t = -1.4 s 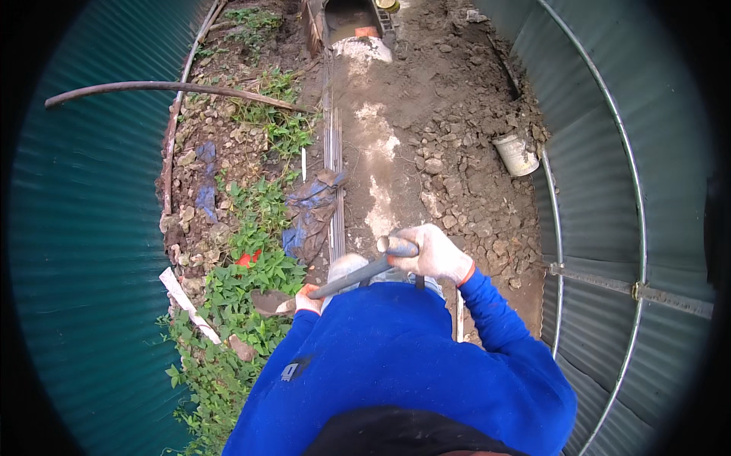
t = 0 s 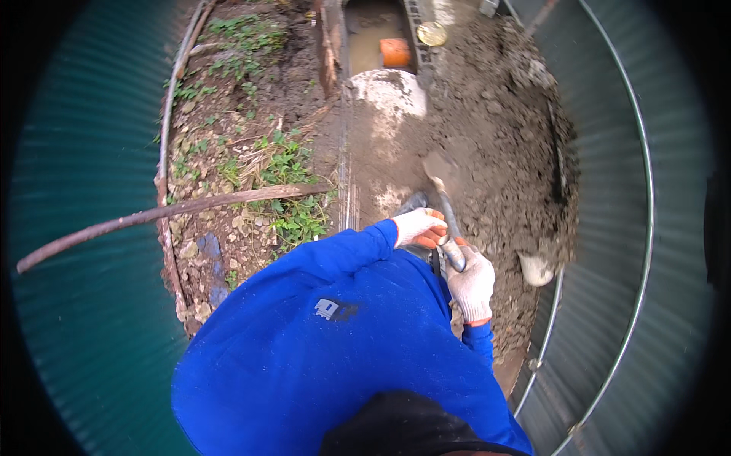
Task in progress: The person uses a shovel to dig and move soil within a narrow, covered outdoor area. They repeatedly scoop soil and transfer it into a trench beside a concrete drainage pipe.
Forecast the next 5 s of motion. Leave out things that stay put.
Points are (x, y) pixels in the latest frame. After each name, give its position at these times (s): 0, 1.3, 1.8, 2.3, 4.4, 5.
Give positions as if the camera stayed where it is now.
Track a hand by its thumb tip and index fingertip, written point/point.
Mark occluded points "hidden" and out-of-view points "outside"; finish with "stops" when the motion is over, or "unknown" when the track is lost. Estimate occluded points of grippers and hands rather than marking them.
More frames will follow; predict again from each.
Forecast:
shovel with metal T-handle: (448, 214) (479, 127) (495, 121) (502, 127) (488, 109) (473, 112)
left hand: (444, 220)/(445, 222) (422, 101)/(416, 108) (505, 101)/(511, 100) (515, 120)/(524, 115) (503, 102)/(506, 104) (521, 106)/(520, 109)
right hand: (451, 259)/(454, 245) (492, 143)/(499, 142) (495, 143)/(501, 147) (500, 131)/(508, 134) (473, 115)/(480, 122) (492, 109)/(497, 113)

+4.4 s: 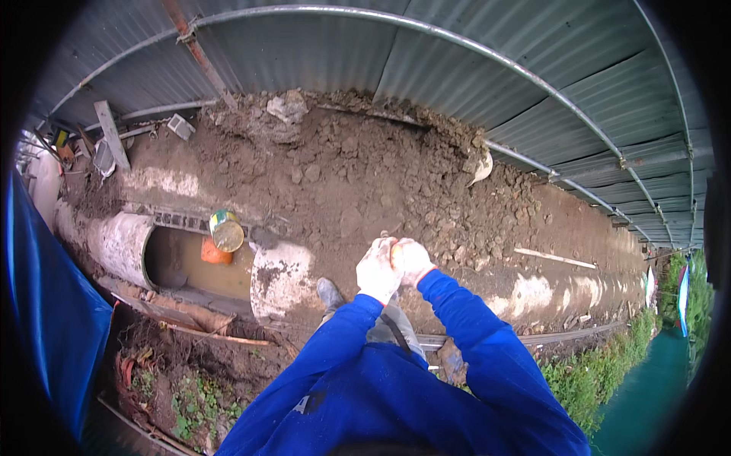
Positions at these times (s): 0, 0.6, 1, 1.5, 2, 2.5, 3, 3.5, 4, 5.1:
shovel with metal T-handle: (389, 258) (399, 285) (401, 262) (425, 258) (430, 263) (408, 238) (419, 280) (421, 287) (422, 288) (418, 241)
left hand: (397, 250)/(395, 242) (406, 232)/(404, 227) (416, 215)/(413, 214) (433, 215)/(428, 214) (445, 224)/(441, 220) (448, 232)/(441, 226) (437, 248)/(434, 237) (439, 248)/(438, 243) (436, 249)/(436, 244) (424, 248)/(421, 243)
right hand: (386, 268)/(391, 258) (387, 250)/(391, 243) (389, 230)/(393, 228) (400, 239)/(396, 225) (413, 244)/(413, 226) (417, 236)/(411, 229) (412, 259)/(415, 250) (416, 263)/(418, 255) (415, 265)/(420, 259) (417, 275)/(418, 270)

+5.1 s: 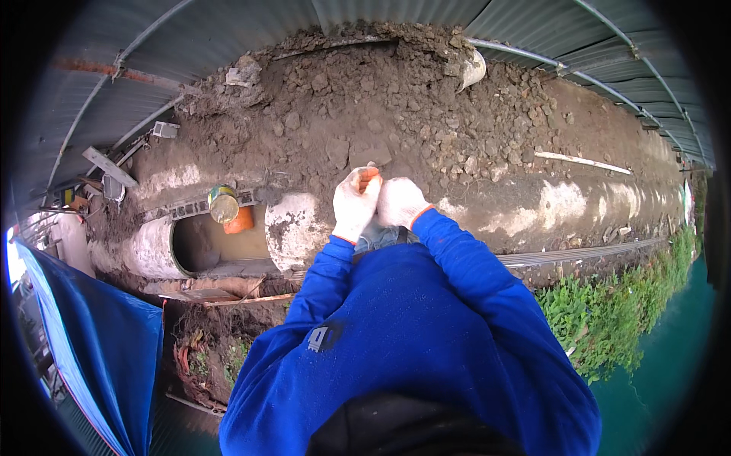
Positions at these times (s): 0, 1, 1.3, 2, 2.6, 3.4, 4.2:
shovel with metal T-handle: (371, 171) (406, 164) (414, 112) (421, 130) (396, 131) (384, 101) (389, 64)
left hand: (375, 178)/(373, 173) (407, 151)/(409, 160) (428, 125)/(434, 133) (392, 136)/(387, 133) (398, 148)/(393, 142) (374, 125)/(369, 122) (398, 60)/(390, 61)
right hand: (380, 209)/(383, 202) (420, 200)/(422, 173) (429, 143)/(428, 130) (419, 158)/(421, 152) (417, 163)/(418, 153) (390, 132)/(395, 129) (403, 78)/(407, 77)

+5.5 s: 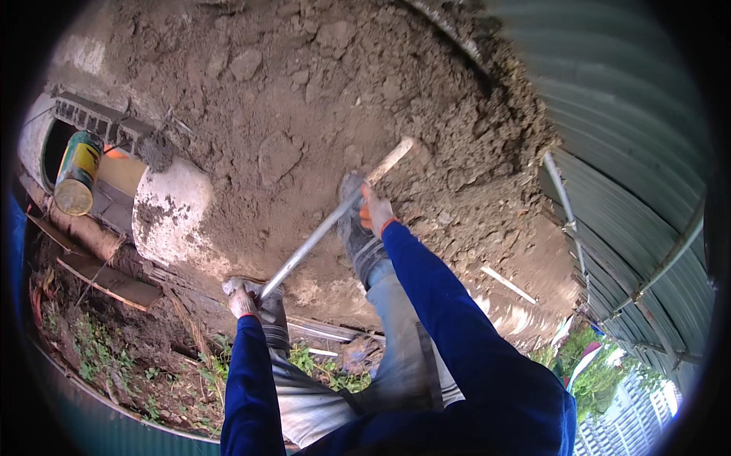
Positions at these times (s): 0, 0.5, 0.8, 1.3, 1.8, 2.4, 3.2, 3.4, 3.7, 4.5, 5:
shovel with metal T-handle: (331, 221) (345, 233) (323, 261) (287, 350) (280, 406) (242, 419) (200, 435) (213, 450) (197, 390) (337, 353) (302, 402)
left hand: (238, 281)/(243, 284) (257, 313)/(257, 314) (233, 348)/(236, 346) (234, 413)/(234, 410) (280, 443)/(278, 441) outside outside outside outside unknown
right hand: (363, 185)/(363, 198) (377, 164)/(374, 174) (346, 197)/(346, 203) (313, 250)/(315, 265) (255, 349)/(262, 359) (199, 385)/(201, 386) (172, 389)/(173, 392) (180, 389)/(183, 393) (179, 385)/(183, 391) (291, 333)/(293, 341) (309, 410)/(311, 395)

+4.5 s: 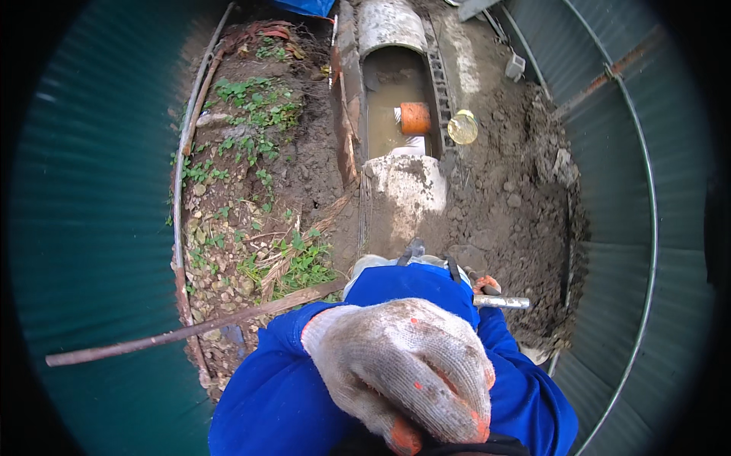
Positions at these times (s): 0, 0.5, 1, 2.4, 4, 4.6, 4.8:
shovel with metal T-handle: (489, 299) (486, 289) hidden (501, 278) (499, 269) stops
left hand: (398, 453)/(459, 449) (523, 343)/(578, 330) (614, 198)/(623, 223) (506, 379)/(504, 384) (511, 383)/(504, 393) (519, 378)/(510, 390) (519, 394)/(511, 405)
right hand: (488, 275)/(485, 278) (485, 294)/(496, 289) (517, 304)/(506, 308) (519, 289)/(523, 298) (518, 270)/(521, 281) stops

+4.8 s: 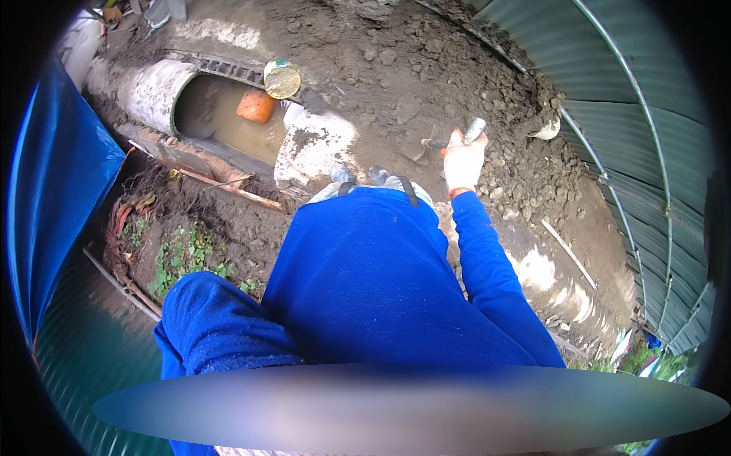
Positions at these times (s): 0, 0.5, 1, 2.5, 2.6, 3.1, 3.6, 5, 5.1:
left hand: outside outside outside outside outside outside outside (179, 442)/outside (174, 438)/outside
right hand: (456, 134)/(473, 133) (458, 128)/(474, 127) (459, 128)/(474, 129) (452, 120)/(468, 120) (454, 119)/(471, 119) stops

